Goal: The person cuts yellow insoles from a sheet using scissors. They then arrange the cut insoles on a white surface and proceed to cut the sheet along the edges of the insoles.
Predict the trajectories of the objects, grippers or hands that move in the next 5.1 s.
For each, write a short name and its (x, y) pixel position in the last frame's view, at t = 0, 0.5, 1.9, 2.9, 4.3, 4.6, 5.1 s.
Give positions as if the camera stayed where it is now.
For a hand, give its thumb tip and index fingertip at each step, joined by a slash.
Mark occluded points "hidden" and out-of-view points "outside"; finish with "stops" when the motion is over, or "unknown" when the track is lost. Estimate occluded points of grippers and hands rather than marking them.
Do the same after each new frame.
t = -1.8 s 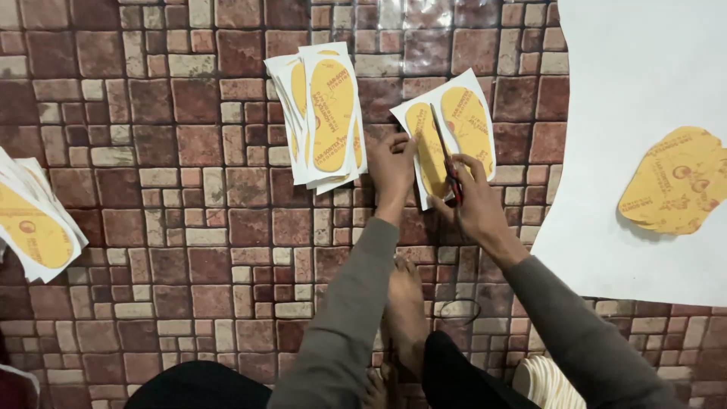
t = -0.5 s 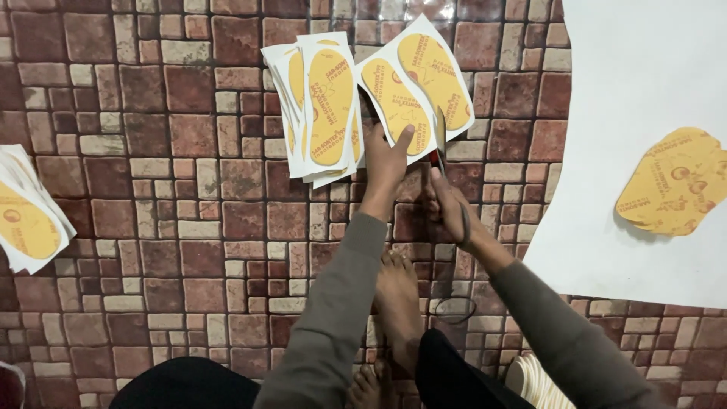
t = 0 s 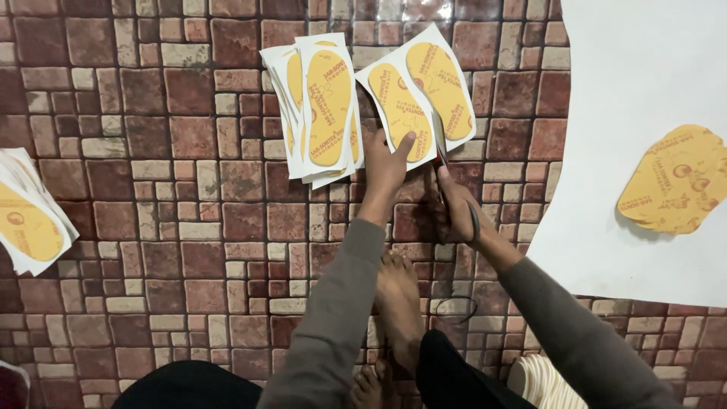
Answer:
red-handled scissors: (440, 159) (439, 157) (432, 134) (475, 135) (465, 131) stops
white sheet piece with two yellow insoles: (417, 98) (418, 101) (423, 121) (424, 116) hidden hidden hidden
stack of white-backed insoles: (317, 109) (317, 109) (317, 109) (317, 109) (203, 152) (214, 166) (97, 188)
left hand: (415, 131)/(402, 137) (412, 131)/(401, 131) (419, 151)/(412, 150) (430, 145)/(418, 141) (188, 179)/(143, 165) (213, 203)/(143, 172) (25, 201)/(75, 202)
right hand: (438, 170)/(433, 210) (443, 164)/(439, 205) (396, 123)/(400, 169) (453, 161)/(478, 135) (206, 184)/(188, 141) (219, 202)/(193, 171) (73, 204)/(79, 181)

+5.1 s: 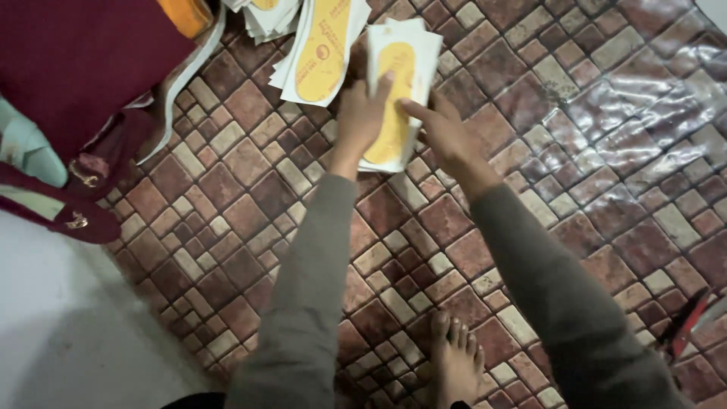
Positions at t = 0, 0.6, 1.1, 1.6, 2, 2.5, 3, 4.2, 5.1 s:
stack of white-backed insoles: (396, 97) (360, 121) stops
left hand: (391, 73)/(380, 92) (557, 193)/(561, 170) (598, 333)/(637, 310) (598, 335)/(647, 312) (628, 356)/(665, 322) outside outside outside outside
right hand: (403, 104)/(405, 85) (532, 198)/(541, 178) outside outside outside outside outside outside outside

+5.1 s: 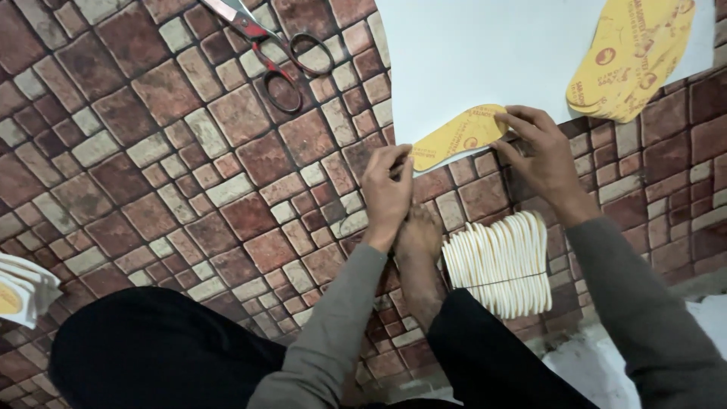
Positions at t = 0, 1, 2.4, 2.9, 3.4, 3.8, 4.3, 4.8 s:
pile of yellow insoles: (630, 57) (630, 57) (652, 26) (651, 44) stops
yellow insole: hidden hidden (641, 13) (471, 82) (458, 84) stops
left hand: (412, 159)/(409, 144) (409, 157)/(410, 144) (496, 125)/(493, 110) (422, 96)/(408, 70) (416, 118)/(405, 93) (417, 120)/(407, 96) (413, 118)/(403, 92) (412, 116)/(401, 90)
right hand: (493, 145)/(497, 115) (547, 87)/(586, 51) (604, 78)/(685, 9) (510, 76)/(514, 41) (502, 90)/(505, 58) (504, 91)/(503, 65) (501, 93)/(500, 65) (520, 72)/(525, 50)

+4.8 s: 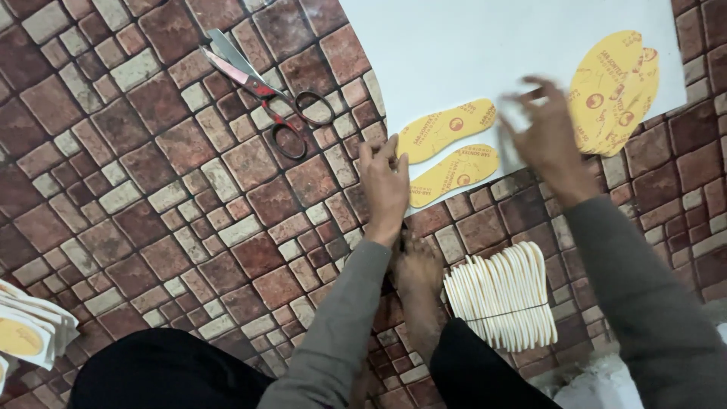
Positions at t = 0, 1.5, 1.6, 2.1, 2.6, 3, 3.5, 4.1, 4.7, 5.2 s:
pile of yellow insoles: (613, 94) (613, 94) (613, 94) (613, 94) (613, 94) (613, 94) (595, 104) (610, 95) stops
yellow insole: hidden hidden hidden hidden hidden hidden hidden (456, 84) (431, 34) (429, 35)
left hand: (405, 158)/(395, 136) (402, 109)/(389, 96) (404, 109)/(390, 98) (400, 109)/(388, 94) (399, 110)/(388, 96) (396, 113)/(391, 97) (469, 143)/(473, 129) (403, 85)/(394, 79) (387, 58)/(378, 47) (385, 56)/(377, 43)
right hand: (501, 118)/(504, 99) (488, 89)/(488, 64) (489, 88)/(487, 63) (487, 91)/(488, 64) (487, 91)/(489, 65) (562, 84)/(614, 37) (582, 82)/(591, 29) (492, 95)/(487, 64) (471, 31)/(472, 4) (471, 30)/(469, 6)

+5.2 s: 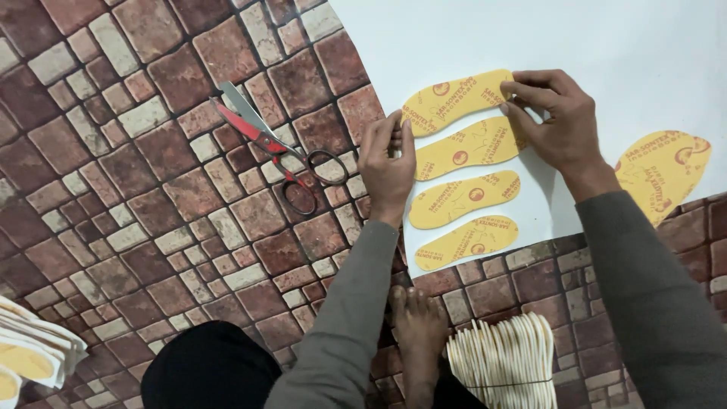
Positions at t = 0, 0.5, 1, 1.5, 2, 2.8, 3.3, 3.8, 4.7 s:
yellow insole: hidden hidden hidden (570, 156) (432, 52) stops
left hand: (407, 126)/(399, 112) (406, 128)/(400, 116) (561, 207)/(559, 188) (540, 214)/(514, 161) (384, 92)/(362, 74) (387, 80)/(368, 64) (384, 77)/(372, 63) (380, 82)/(369, 67) (629, 156)/(626, 98)
right hand: (505, 107)/(505, 83) (508, 113)/(503, 88) (634, 166)/(679, 136) (620, 138)/(640, 121) (477, 55)/(481, 22) (485, 50)/(487, 27) (481, 44)/(481, 25) (482, 46)/(479, 26) (612, 145)/(666, 88)

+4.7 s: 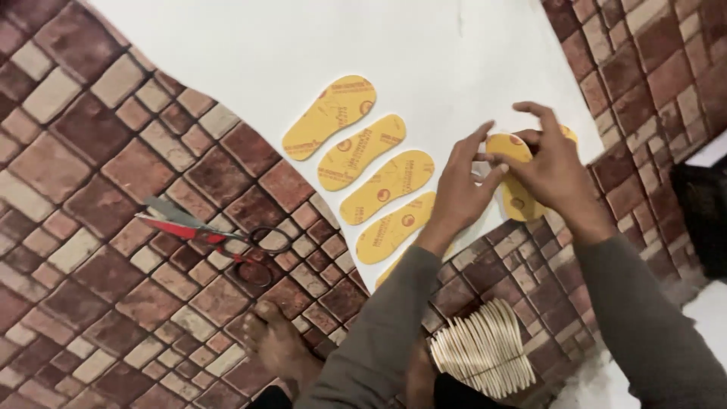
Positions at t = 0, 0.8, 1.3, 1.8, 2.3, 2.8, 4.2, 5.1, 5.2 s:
yellow insole: (511, 159) (299, 79) (300, 75) (301, 77) (299, 77) (299, 77) stops
yellow insole: hidden hidden hidden hidden hidden hidden (523, 166) (243, 34) (243, 33)
left hand: (506, 168)/(490, 123) (258, 118)/(244, 112) (260, 114)/(246, 110) (260, 115)/(252, 114) (258, 114)/(248, 114) (260, 114)/(249, 112) (529, 192)/(492, 151) (219, 82)/(193, 71) (217, 82)/(191, 71)
right hand: (493, 161)/(515, 108) (331, 54)/(335, 41) (342, 67)/(336, 49) (342, 68)/(335, 51) (339, 68)/(332, 51) (341, 68)/(335, 50) (520, 137)/(522, 119) (295, 25)/(281, 1) (298, 30)/(284, 4)

